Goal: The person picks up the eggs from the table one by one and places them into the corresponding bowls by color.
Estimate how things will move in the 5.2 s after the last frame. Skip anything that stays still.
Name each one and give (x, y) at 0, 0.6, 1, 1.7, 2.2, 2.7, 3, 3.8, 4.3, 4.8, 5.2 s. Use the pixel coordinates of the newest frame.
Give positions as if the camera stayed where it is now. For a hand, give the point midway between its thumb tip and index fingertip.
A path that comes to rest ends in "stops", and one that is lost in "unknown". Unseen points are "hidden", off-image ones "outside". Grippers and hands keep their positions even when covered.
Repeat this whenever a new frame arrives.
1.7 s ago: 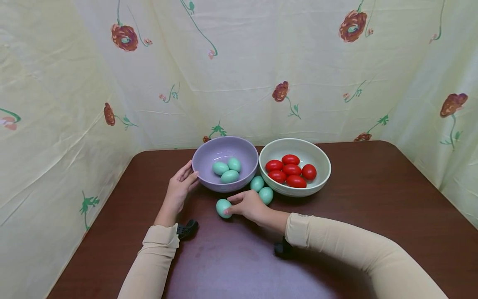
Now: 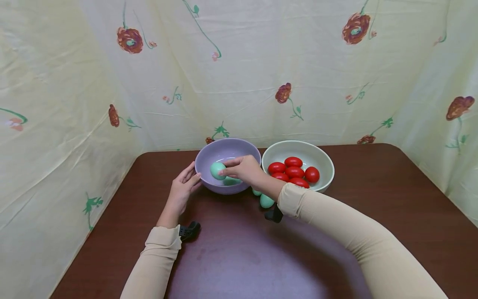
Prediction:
right hand: (217, 169) (212, 167) (212, 169) (213, 173) (213, 174) (212, 166) (216, 179) (255, 191) (268, 200) (277, 204) (273, 201)

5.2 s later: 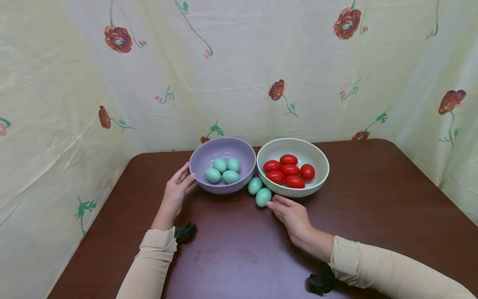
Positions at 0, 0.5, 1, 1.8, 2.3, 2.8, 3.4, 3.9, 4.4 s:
mint green egg: (264, 198) (262, 198) (261, 199) (250, 191) (244, 176) (237, 169) (230, 173) (226, 168) (219, 169)
right hand: (269, 200) (266, 199) (263, 197) (253, 187) (246, 172) (239, 165) (231, 167) (224, 165) (217, 167)

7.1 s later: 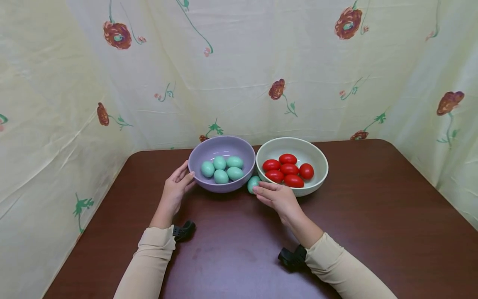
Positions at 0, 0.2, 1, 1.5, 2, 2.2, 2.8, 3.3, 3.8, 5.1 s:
mint green egg: (253, 184) (253, 184) (253, 184) (253, 185) (253, 187) (253, 188) (252, 190) (249, 194) stops
right hand: (255, 186) (255, 188) (255, 190) (253, 191) (251, 192) (251, 193) (252, 191) (248, 192) stops

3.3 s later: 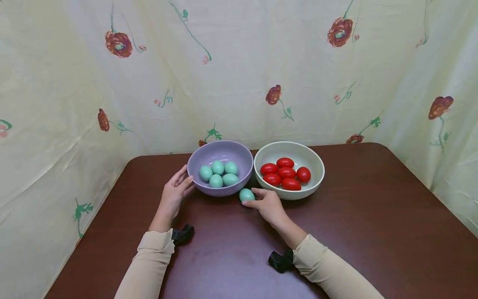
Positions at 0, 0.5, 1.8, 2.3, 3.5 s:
mint green egg: (246, 197) (246, 199) (245, 197) (244, 180) (204, 175)
right hand: (246, 195) (246, 195) (245, 194) (243, 176) (200, 174)

